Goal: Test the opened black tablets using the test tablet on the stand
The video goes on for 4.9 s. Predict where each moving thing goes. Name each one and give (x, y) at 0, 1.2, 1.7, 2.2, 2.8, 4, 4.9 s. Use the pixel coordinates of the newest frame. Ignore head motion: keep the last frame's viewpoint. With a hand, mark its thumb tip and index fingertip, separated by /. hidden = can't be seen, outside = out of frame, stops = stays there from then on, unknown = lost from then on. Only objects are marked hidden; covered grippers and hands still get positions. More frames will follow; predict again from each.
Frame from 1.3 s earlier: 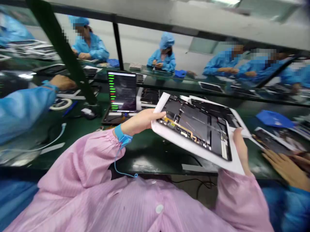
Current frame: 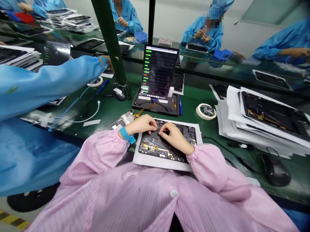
opened black tablet on white sheet: (167, 142) (168, 141) (167, 141) (168, 142) (170, 142) (171, 143) (174, 145)
black plug cable: hidden hidden hidden hidden hidden (213, 143) (204, 152)
left hand: (155, 129)/(157, 131) (154, 131)/(157, 133) (155, 132)/(156, 134) (156, 133)/(157, 134) (164, 131)/(162, 126) (185, 128)/(183, 125) (191, 129)/(187, 129)
right hand: (160, 133)/(161, 133) (160, 132)/(160, 133) (159, 133)/(160, 133) (159, 133)/(160, 133) (163, 127)/(162, 129) (213, 147)/(210, 146) (205, 152)/(202, 151)

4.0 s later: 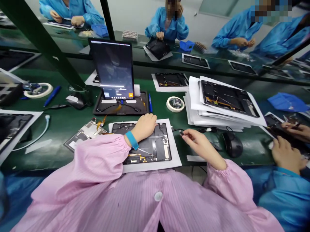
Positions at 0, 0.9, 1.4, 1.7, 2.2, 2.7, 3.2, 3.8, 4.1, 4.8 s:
black plug cable: (182, 133) (175, 144) (175, 144) (180, 143) (175, 143) (175, 142) stops
left hand: (157, 124)/(154, 122) (161, 124)/(158, 125) (161, 124)/(159, 126) (160, 124)/(158, 126) (160, 124)/(157, 126) (133, 91)/(137, 93) (104, 96)/(104, 92) (108, 94)/(102, 92) (106, 87)/(102, 86) (102, 74)/(100, 74)
right hand: (182, 137)/(180, 137) (175, 145)/(172, 144) (174, 145)/(170, 143) (180, 143)/(177, 141) (177, 144)/(172, 141) (174, 144)/(172, 140) stops

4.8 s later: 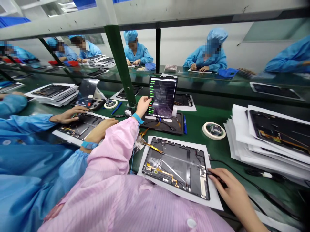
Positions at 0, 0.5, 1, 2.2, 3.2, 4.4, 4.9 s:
black plug cable: (210, 173) (211, 173) (210, 173) (217, 174) hidden (211, 184) (211, 184)
black mouse adapter cable: (267, 195) (267, 195) (267, 195) hidden (255, 198) (255, 202) (255, 202)
left hand: (151, 99)/(149, 99) (160, 97)/(151, 96) (159, 96)/(147, 93) (193, 148)/(188, 151) stops
right hand: (211, 177)/(208, 171) (211, 177)/(208, 171) (212, 177)/(208, 170) (219, 172)/(216, 170) (205, 177)/(204, 161) unknown

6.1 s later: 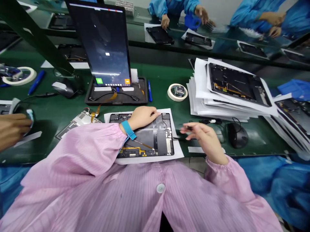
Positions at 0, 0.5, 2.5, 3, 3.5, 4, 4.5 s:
opened black tablet on white sheet: (144, 135) (145, 135) (151, 136) (151, 135) (151, 134) (150, 133) (146, 133)
black mouse adapter cable: (204, 137) (201, 130) (205, 132) stops
left hand: (160, 113)/(154, 117) (161, 113)/(154, 117) (163, 112)/(156, 115) (162, 112)/(157, 115) (162, 113)/(156, 115) (162, 113)/(157, 114) (97, 81)/(95, 78)
right hand: (192, 126)/(185, 126) (174, 127)/(172, 121) unknown

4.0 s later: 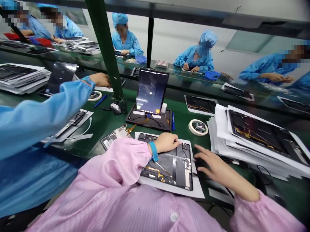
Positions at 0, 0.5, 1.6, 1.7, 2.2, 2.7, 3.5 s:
opened black tablet on white sheet: (166, 160) (162, 159) (157, 160) (157, 161) (158, 160) (158, 160) (167, 132)
blue pen: (173, 121) hidden (209, 164) (209, 163) (196, 143) (172, 127) (172, 127)
left hand: (181, 144)/(176, 143) (137, 109)/(136, 106) (154, 151)/(148, 149) (153, 152)/(146, 150) (147, 150)/(147, 151) (153, 140)/(150, 141) (140, 110)/(140, 111)
right hand: (198, 164)/(195, 159) (175, 119)/(172, 116) (191, 154)/(191, 156) (191, 154)/(192, 157) (187, 137)/(187, 134) (197, 126)/(196, 125) (195, 122)/(197, 123)

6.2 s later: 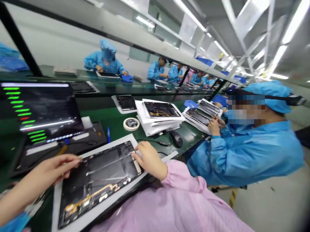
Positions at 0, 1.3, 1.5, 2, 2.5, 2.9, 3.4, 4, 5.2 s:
opened black tablet on white sheet: (99, 180) (104, 169) (106, 170) (106, 169) (112, 166) (110, 169) (111, 170) (113, 170) (111, 170)
orange flex ribbon cable: (62, 151) (32, 171) (33, 172) (74, 170) (34, 174) stops
left hand: (85, 157)/(85, 159) (85, 170)/(87, 171) (85, 169)/(87, 170) (71, 127)/(66, 113) (115, 142)/(113, 144) (118, 142)/(114, 144) (118, 143)/(115, 146) (120, 142)/(118, 145) (118, 143)/(118, 146)
right hand: (132, 155)/(135, 154) (93, 166)/(92, 167) (94, 164)/(93, 166) (95, 163)/(95, 164) (144, 159)/(142, 157) (147, 158)/(144, 156) (143, 151)/(140, 152) stops

